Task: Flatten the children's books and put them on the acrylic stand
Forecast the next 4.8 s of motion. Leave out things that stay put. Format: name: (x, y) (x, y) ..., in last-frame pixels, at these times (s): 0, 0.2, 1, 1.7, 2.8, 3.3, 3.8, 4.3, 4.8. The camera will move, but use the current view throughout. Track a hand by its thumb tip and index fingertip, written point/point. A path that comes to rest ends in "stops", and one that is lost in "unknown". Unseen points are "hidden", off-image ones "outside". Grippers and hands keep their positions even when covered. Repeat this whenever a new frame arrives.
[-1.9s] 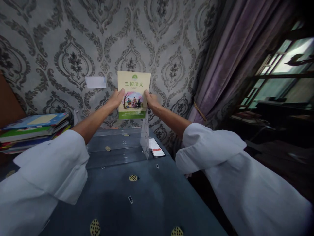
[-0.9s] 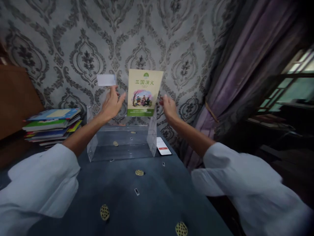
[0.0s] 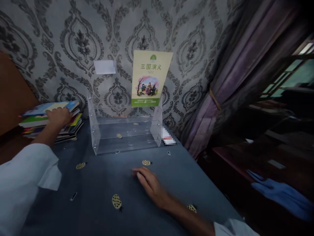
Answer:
blue fairy-tale book: (52, 108) (50, 107) (31, 120) (58, 169) (94, 184) (125, 187) (123, 187) (122, 192) (121, 189)
left hand: (74, 112)/(67, 111) (72, 110)/(68, 112) (30, 137)/(37, 121) (46, 161)/(42, 157) (75, 184)/(70, 175) (95, 179)/(101, 175) (99, 164)/(105, 161) (99, 165)/(105, 161) (97, 162)/(104, 159)
right hand: (137, 173)/(130, 172) (139, 169)/(132, 170) (138, 171)/(131, 171) (136, 172)/(130, 172) (138, 180)/(129, 177) (138, 183)/(133, 180) (121, 207)/(115, 203) outside outside/(80, 231)

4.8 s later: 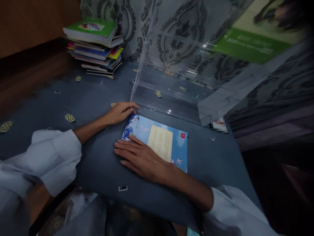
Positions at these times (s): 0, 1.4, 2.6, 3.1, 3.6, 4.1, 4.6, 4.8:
left hand: (133, 108)/(139, 109) (128, 115)/(136, 108) (131, 133)/(136, 116) (121, 144)/(132, 130) (110, 170)/(126, 154) (110, 168)/(125, 152) (115, 164)/(129, 147) (117, 158)/(131, 143)
right hand: (120, 162)/(113, 153) (138, 121)/(131, 119) (140, 126)/(133, 118) (141, 126)/(134, 120) (129, 144)/(120, 139) (126, 152)/(117, 145) (127, 148)/(119, 141) (127, 144)/(121, 137)

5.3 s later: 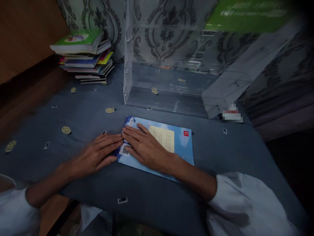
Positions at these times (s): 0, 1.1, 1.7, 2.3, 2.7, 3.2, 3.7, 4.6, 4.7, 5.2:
left hand: (115, 155)/(126, 141) (131, 127)/(134, 121) (139, 132)/(141, 121) (148, 133)/(148, 123) (158, 136)/(158, 124) (169, 138)/(170, 127) (183, 144)/(184, 130) (191, 154)/(195, 137) (191, 156)/(197, 137) (192, 157)/(193, 136)
right hand: (124, 147)/(119, 135) (127, 139)/(126, 127) (135, 139)/(138, 122) (143, 143)/(146, 126) (154, 145)/(155, 130) (167, 147)/(165, 131) (189, 146)/(183, 131) (210, 141)/(197, 131) (213, 146)/(198, 140) (205, 153)/(190, 148)

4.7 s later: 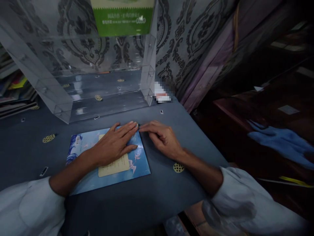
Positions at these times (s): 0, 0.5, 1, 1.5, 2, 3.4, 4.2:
left hand: (137, 147)/(140, 128) (138, 148)/(138, 128) (138, 149)/(141, 129) (137, 149)/(141, 132) (135, 152)/(142, 139) (138, 194)/(148, 173) (129, 190)/(140, 176)
right hand: (148, 131)/(136, 132) (146, 140)/(135, 141) (144, 156)/(135, 141) (144, 159)/(136, 150) (146, 164)/(138, 156) (157, 196)/(149, 185) (129, 145)/(126, 132)

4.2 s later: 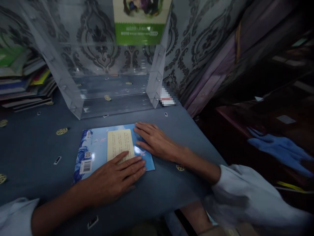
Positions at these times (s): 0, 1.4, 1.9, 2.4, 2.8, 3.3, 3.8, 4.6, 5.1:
blue fairy-tale book: (114, 151) (118, 154) (109, 158) (90, 139) (115, 158) (113, 153) stops
left hand: (135, 182)/(146, 170) (134, 183)/(147, 175) (111, 143)/(107, 118) (74, 191)/(102, 163) (105, 150)/(109, 144) (98, 146)/(103, 139) (104, 136)/(99, 123) (108, 135)/(105, 121) (116, 134)/(114, 120)
right hand: (136, 142)/(133, 131) (130, 132)/(133, 133) (130, 139)/(126, 139) (134, 127)/(123, 125) (140, 136)/(135, 133) (129, 131)/(125, 123) (127, 133)/(125, 122) (115, 136)/(113, 123) (116, 136)/(113, 123)

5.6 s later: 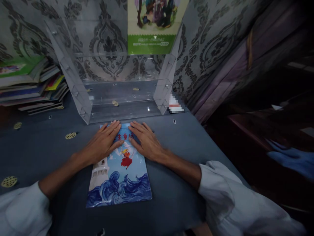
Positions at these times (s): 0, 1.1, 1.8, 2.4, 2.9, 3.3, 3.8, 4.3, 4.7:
left hand: (124, 141)/(122, 126) (140, 140)/(140, 125) (141, 151)/(144, 130) (140, 152)/(143, 131) (141, 158)/(144, 135) (142, 164)/(146, 139) (142, 172)/(147, 144) (143, 181)/(149, 149) (143, 195)/(149, 153)
right hand: (129, 138)/(127, 128) (148, 134)/(138, 128) (148, 142)/(138, 139) (146, 148)/(137, 143) (148, 153)/(136, 149) (149, 157)/(137, 153) (150, 163)/(139, 157) (152, 168)/(139, 165) (152, 174)/(141, 169)

